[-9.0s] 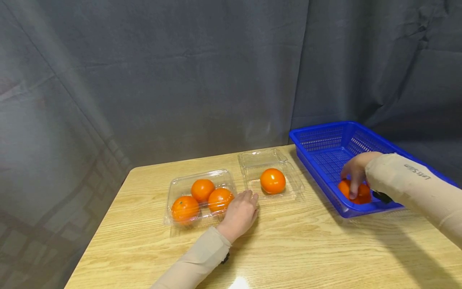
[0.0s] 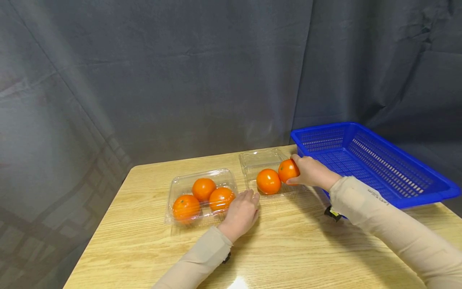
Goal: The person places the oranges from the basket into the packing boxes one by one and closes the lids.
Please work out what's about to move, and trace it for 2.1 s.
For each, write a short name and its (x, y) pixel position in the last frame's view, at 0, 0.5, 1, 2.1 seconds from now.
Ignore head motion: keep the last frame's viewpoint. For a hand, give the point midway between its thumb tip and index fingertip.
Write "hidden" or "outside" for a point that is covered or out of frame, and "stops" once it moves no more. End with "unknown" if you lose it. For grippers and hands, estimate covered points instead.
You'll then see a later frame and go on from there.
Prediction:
orange: (289, 171) (288, 173) (285, 176) (283, 182)
right hand: (293, 172) (291, 174) (289, 177) (287, 182)

